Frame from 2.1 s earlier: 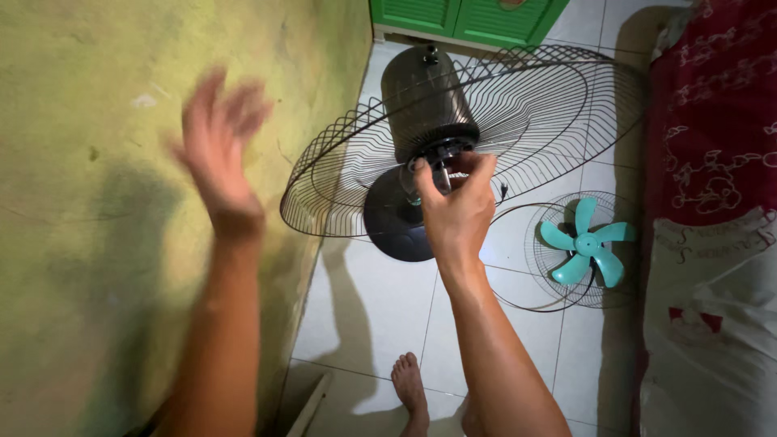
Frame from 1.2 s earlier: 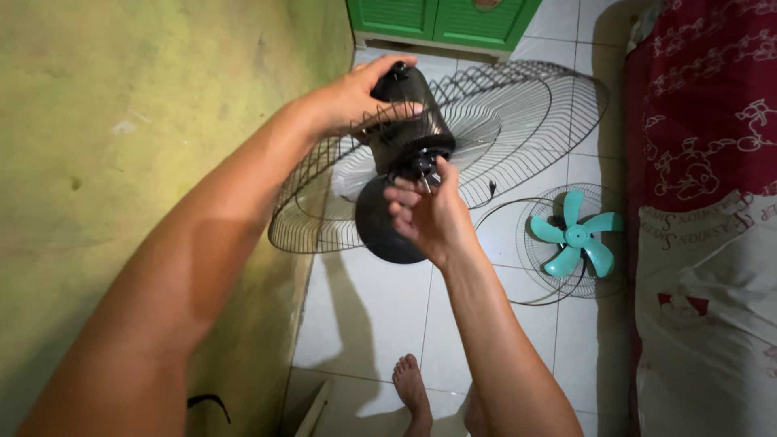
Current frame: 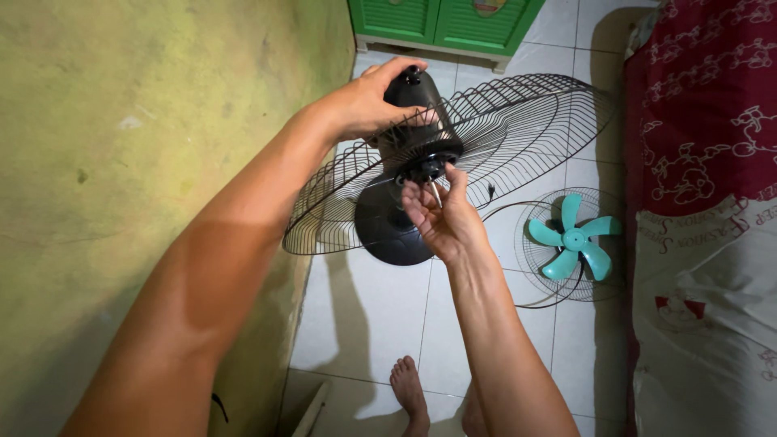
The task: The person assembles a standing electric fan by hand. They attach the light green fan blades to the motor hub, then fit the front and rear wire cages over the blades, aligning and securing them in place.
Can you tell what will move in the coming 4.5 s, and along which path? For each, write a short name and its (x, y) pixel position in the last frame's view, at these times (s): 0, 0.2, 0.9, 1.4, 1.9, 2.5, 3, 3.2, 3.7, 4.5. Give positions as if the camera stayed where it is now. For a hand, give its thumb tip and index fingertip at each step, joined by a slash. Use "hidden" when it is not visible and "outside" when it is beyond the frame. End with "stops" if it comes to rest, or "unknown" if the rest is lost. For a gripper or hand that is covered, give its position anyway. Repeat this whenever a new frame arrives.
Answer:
light green fan blades: (573, 240) (573, 240) (573, 240) (573, 240) (573, 240) (573, 240) (573, 240) (573, 240) (573, 240) (571, 268)
black cage lock ring: (430, 166) (430, 165) (426, 163) (428, 165) (423, 162) (414, 178) stops
left hand: (430, 122)/(424, 64) (430, 122)/(426, 66) (392, 147)/(395, 108) (387, 150)/(394, 107) (383, 146)/(382, 106) (340, 155)/(302, 119) (288, 180)/(279, 164) (329, 238)/(274, 243) (554, 311)/(545, 291) (549, 314)/(548, 289)
right hand: (452, 162)/(414, 180) (452, 162)/(415, 179) (450, 161)/(412, 177) (438, 169)/(424, 185) (434, 167)/(411, 180) (485, 216)/(474, 218) (513, 176)/(505, 171) (516, 198)/(532, 175) (607, 319)/(619, 298) (579, 299)/(601, 278)

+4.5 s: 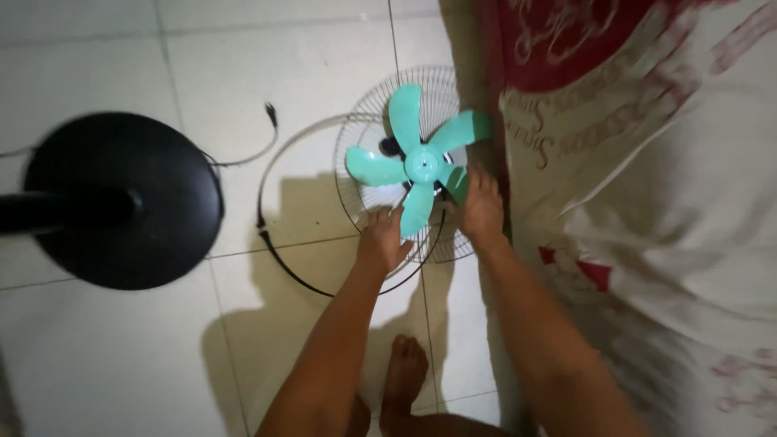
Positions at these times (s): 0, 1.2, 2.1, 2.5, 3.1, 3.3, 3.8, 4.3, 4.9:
light green fan blades: (424, 165) outside hidden hidden hidden hidden hidden hidden hidden
left hand: (410, 243)/(399, 208) outside unknown
right hand: (448, 207)/(469, 166) outside/(134, 411) unknown

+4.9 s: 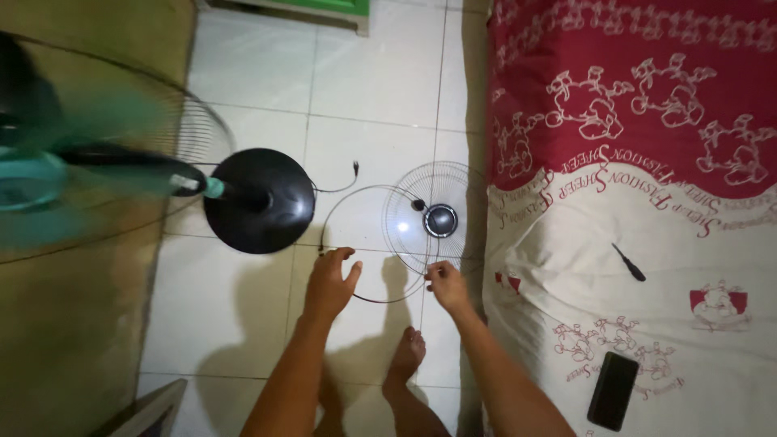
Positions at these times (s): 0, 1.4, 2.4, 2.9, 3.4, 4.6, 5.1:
small black blade cap: (418, 205) (402, 228) (149, 220) (99, 203) (102, 202) (54, 205) (79, 197)
left hand: (359, 264)/(351, 253) (378, 256)/(370, 242) (65, 271)/(29, 260) (5, 302)/outside (22, 296)/outside outside/(11, 219) outside
right hand: (430, 267)/(431, 271) (402, 232)/(404, 227) (142, 219)/(161, 211) (102, 197)/(122, 204) (103, 199)/(111, 205) (113, 198)/(104, 215) (66, 199)/(103, 199)

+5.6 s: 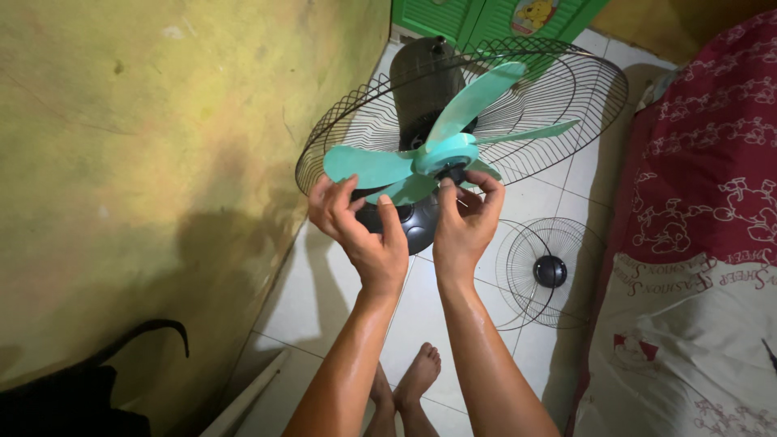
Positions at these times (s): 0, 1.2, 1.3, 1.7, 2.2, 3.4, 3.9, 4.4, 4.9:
right hand: (448, 183)/(467, 176) (440, 182)/(457, 178) (448, 184)/(460, 178) (456, 178)/(462, 182) (459, 181)/(446, 190) (455, 180)/(446, 186) (473, 180)/(457, 182) (467, 171)/(445, 183) (453, 177)/(443, 183)

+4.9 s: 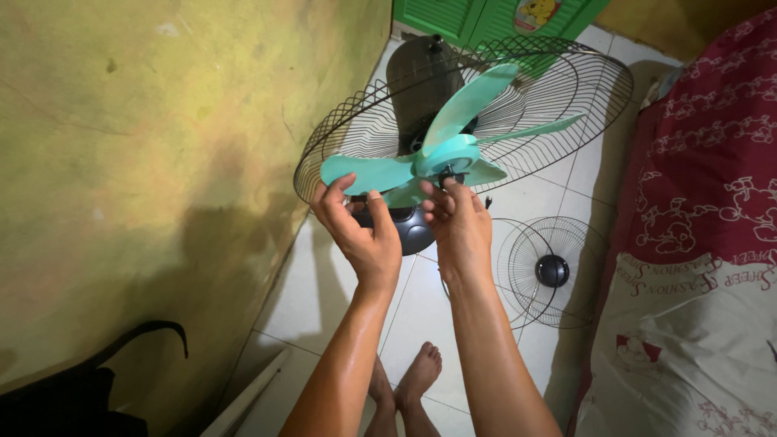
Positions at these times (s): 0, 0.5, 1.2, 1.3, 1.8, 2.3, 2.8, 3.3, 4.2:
left hand: (374, 195)/(352, 176) (371, 193)/(350, 173) (370, 191)/(348, 172) (371, 192)/(349, 173) (372, 192)/(350, 173) (372, 191)/(352, 172) (408, 200)/(385, 185) (445, 173)/(457, 182) (435, 185)/(448, 186)
right hand: (455, 178)/(445, 184) (465, 176)/(462, 183) (469, 178)/(467, 183) (469, 178)/(467, 182) (473, 178)/(443, 186) (443, 185)/(467, 172) (450, 179)/(468, 171) (475, 185)/(478, 175) (483, 188)/(471, 180)

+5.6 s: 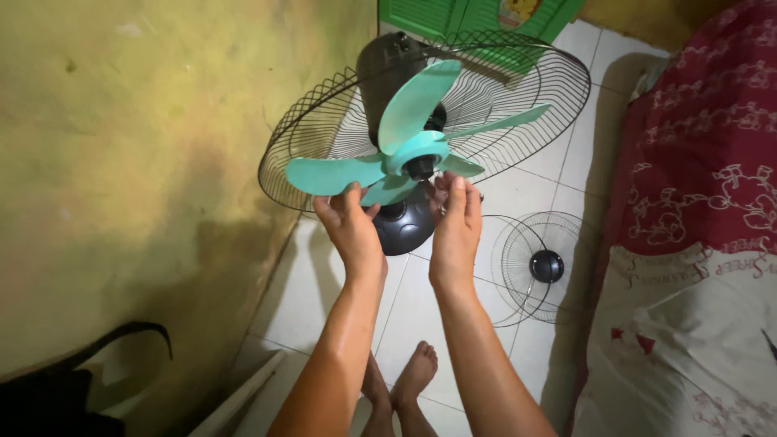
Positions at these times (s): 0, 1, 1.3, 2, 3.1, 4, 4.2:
light green fan blades: (416, 153) (419, 152) (420, 147) (420, 149) (423, 150) (434, 151) (438, 156)
small black blade cap: (420, 168) (422, 167) (425, 163) (424, 166) (427, 165) (437, 165) (440, 169)
left hand: (351, 183)/(336, 176) (348, 184)/(341, 172) (349, 184)/(340, 172) (349, 185)/(344, 171) (353, 184)/(345, 170) (364, 189)/(354, 177) (359, 188)/(352, 178)
right hand: (462, 180)/(445, 170) (432, 167)/(429, 170) (440, 164)/(414, 166) (441, 163)/(420, 169) (429, 165)/(442, 169) (432, 166)/(443, 167) (437, 173)/(455, 171)

